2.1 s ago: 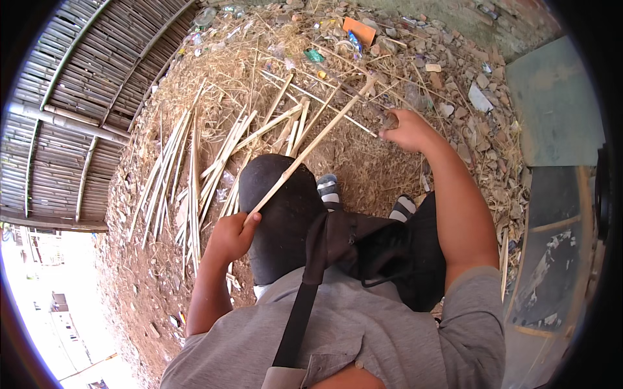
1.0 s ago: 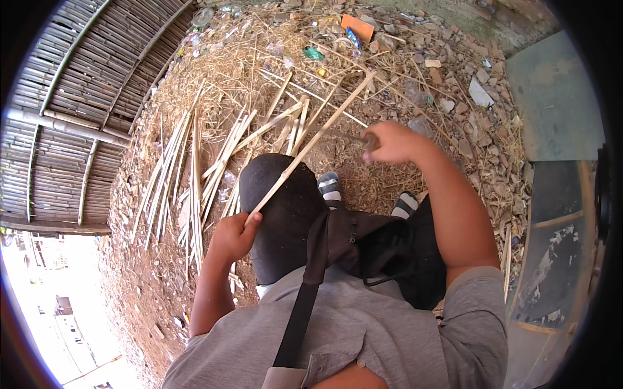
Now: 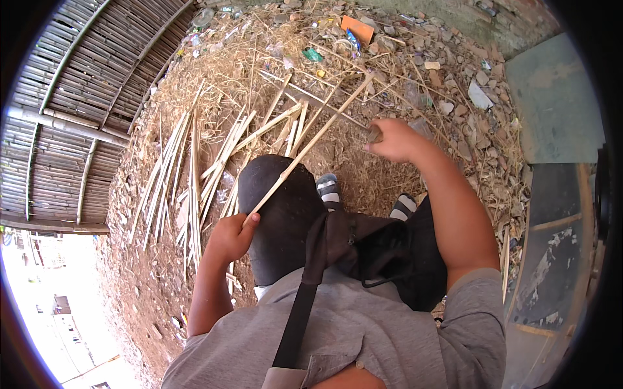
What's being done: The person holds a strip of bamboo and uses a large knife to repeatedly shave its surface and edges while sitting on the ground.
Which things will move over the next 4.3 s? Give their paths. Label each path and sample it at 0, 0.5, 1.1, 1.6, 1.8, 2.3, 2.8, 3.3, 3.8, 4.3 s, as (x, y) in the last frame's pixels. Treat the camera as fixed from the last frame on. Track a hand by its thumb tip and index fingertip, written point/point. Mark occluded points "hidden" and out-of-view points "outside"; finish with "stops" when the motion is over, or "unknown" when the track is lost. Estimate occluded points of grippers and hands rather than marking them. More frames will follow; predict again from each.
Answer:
large knife: (326, 107) (348, 95) (347, 98) (308, 155) (358, 87) (311, 142) (301, 155) (304, 145) (324, 115) (324, 104)
right hand: (368, 148)/(372, 131) (374, 135)/(383, 121) (385, 139)/(390, 128) (362, 169)/(363, 154) (391, 135)/(398, 127) (361, 167)/(362, 151) (357, 169)/(356, 152) (357, 168)/(358, 150) (365, 155)/(369, 139) (368, 149)/(374, 135)

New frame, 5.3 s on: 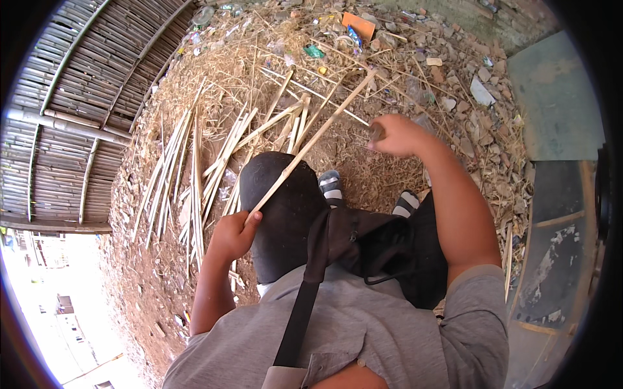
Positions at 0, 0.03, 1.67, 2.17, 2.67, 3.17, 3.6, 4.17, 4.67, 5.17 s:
large knife: (329, 111) (336, 101) (420, 49) (417, 46) (485, 74) (475, 86) (468, 95) (466, 96) (465, 97) (460, 99)
thin bamboo strip: (311, 144) (311, 143) (157, 105) hidden hidden hidden hidden hidden hidden hidden
long tan bamboo strip: (317, 113) (317, 113) (317, 113) (317, 113) (317, 113) (317, 113) (317, 113) (306, 133) (288, 140) (289, 142)
left hand: (259, 214)/(247, 230) (259, 214)/(247, 230) (142, 184)/(123, 183) (239, 227)/(227, 226) (266, 213)/(255, 210) (274, 195)/(260, 188) (274, 194)/(260, 186) (270, 196)/(266, 197) (253, 205)/(249, 205) (276, 214)/(272, 216)
right hand: (372, 149)/(374, 135) (375, 144)/(378, 130) (415, 93)/(422, 96) (421, 101)/(429, 102) (481, 128)/(488, 129) unknown

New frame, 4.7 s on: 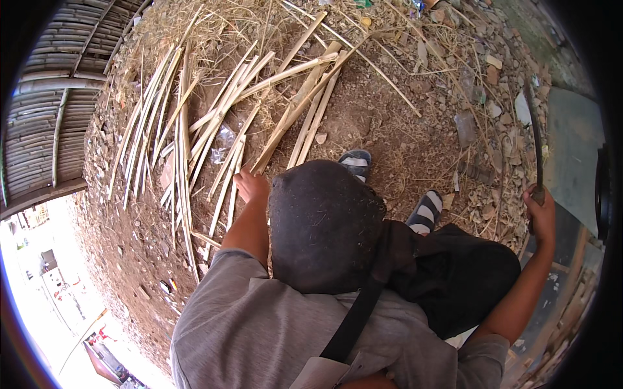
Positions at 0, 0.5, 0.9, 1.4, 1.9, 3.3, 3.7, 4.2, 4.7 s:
large knife: (537, 144) (533, 144) (529, 147) (529, 149) (523, 144) (372, 155) (392, 136) (364, 177) (368, 182)
flat pale bamboo strip: (305, 126) (306, 127) (304, 129) (302, 130) (310, 138) hidden hidden (527, 385) (531, 377)
long tan bamboo strip: (309, 98) (411, 112) stops
left hand: (255, 173)/(249, 172) (281, 184)/(276, 185) (281, 183)/(275, 184) (283, 183)/(277, 185) (270, 189)/(263, 189) (281, 264)/(262, 272) (283, 263)/(264, 269) (279, 261)/(264, 268) (279, 260)/(263, 267)
right hand: (526, 195)/(530, 194) (523, 194)/(528, 193) (521, 195)/(526, 195) (520, 195)/(525, 195) (517, 195)/(521, 193) (437, 195)/(439, 184) (442, 185)/(444, 175) (429, 200)/(434, 180) (436, 202)/(441, 183)

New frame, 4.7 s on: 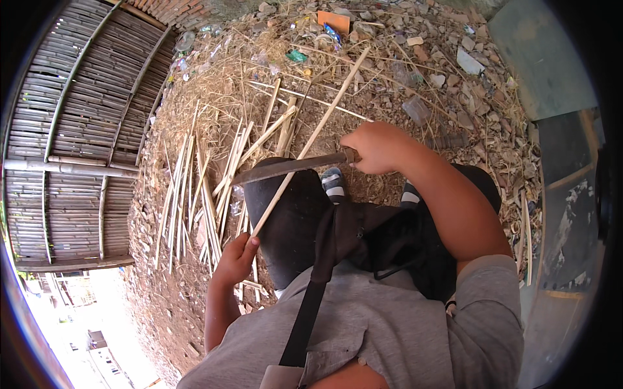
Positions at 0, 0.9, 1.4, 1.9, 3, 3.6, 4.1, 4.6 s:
large knife: (295, 165) (296, 168) (306, 159) (309, 145) (346, 88) (309, 135) (315, 120) (309, 134)
left hand: (257, 238)/(252, 251) (263, 237)/(252, 249) (268, 244)/(255, 254) (266, 243)/(255, 254) (258, 241)/(257, 257) (262, 242)/(255, 255) stops
right hand: (357, 161)/(359, 147) (358, 166)/(357, 147) (365, 162)/(367, 150) (364, 157)/(366, 141) (373, 132)/(376, 116) (363, 149)/(366, 139) stops

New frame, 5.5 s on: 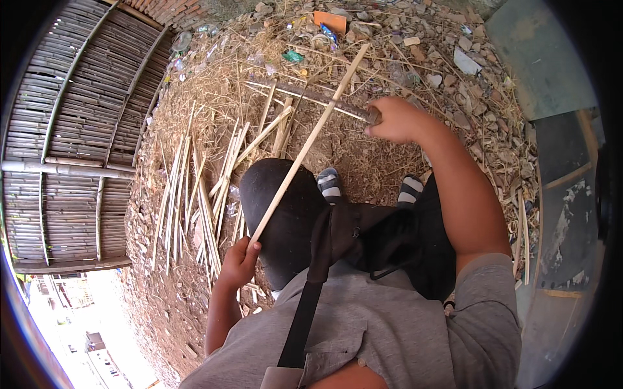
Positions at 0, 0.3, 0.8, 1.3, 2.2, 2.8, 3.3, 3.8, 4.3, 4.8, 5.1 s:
large knife: (316, 96) (329, 98) (323, 104) (318, 108) (318, 135) (333, 81) (340, 82) (339, 81) (321, 103) (326, 94) (310, 146)
right hand: (369, 135)/(373, 123) (376, 137)/(378, 123) (369, 141)/(373, 128) (365, 152)/(368, 143) (368, 163)/(364, 144) (370, 132)/(377, 125) (377, 127)/(375, 114) (375, 127)/(378, 113) (369, 143)/(374, 130) (376, 135)/(380, 121) (368, 156)/(372, 142)

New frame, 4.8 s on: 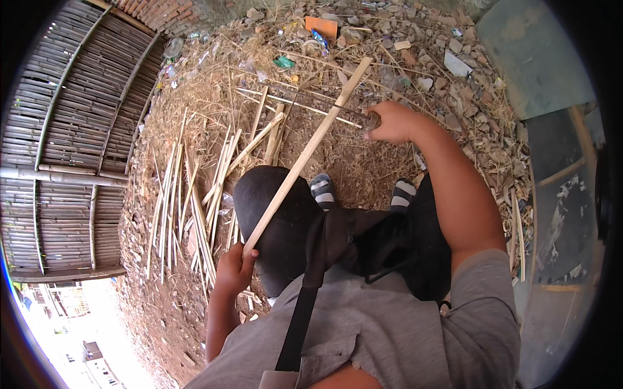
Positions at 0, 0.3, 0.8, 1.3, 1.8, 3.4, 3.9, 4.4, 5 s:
large knife: (316, 101) (301, 153) (312, 132) (316, 111) (332, 85) (284, 157) (296, 142) (300, 117) (289, 141)
flat pale bamboo strip: (308, 153) (310, 153) (309, 151) (308, 147) (308, 149) (298, 144) (293, 144) (287, 142) (296, 152)
left hand: (256, 250)/(244, 261) (255, 251)/(243, 260) (255, 248)/(243, 258) (255, 248)/(243, 258) (255, 247)/(243, 257) (253, 247)/(243, 257) (242, 243)/(242, 262) (241, 244)/(243, 264) (245, 249)/(248, 268)
right hand: (366, 140)/(370, 126) (359, 162)/(363, 147) (360, 157)/(363, 141) (363, 152)/(366, 138) (369, 138)/(374, 127) (348, 166)/(348, 150) (351, 154)/(351, 138) (348, 149)/(355, 133) (346, 157)/(350, 146)

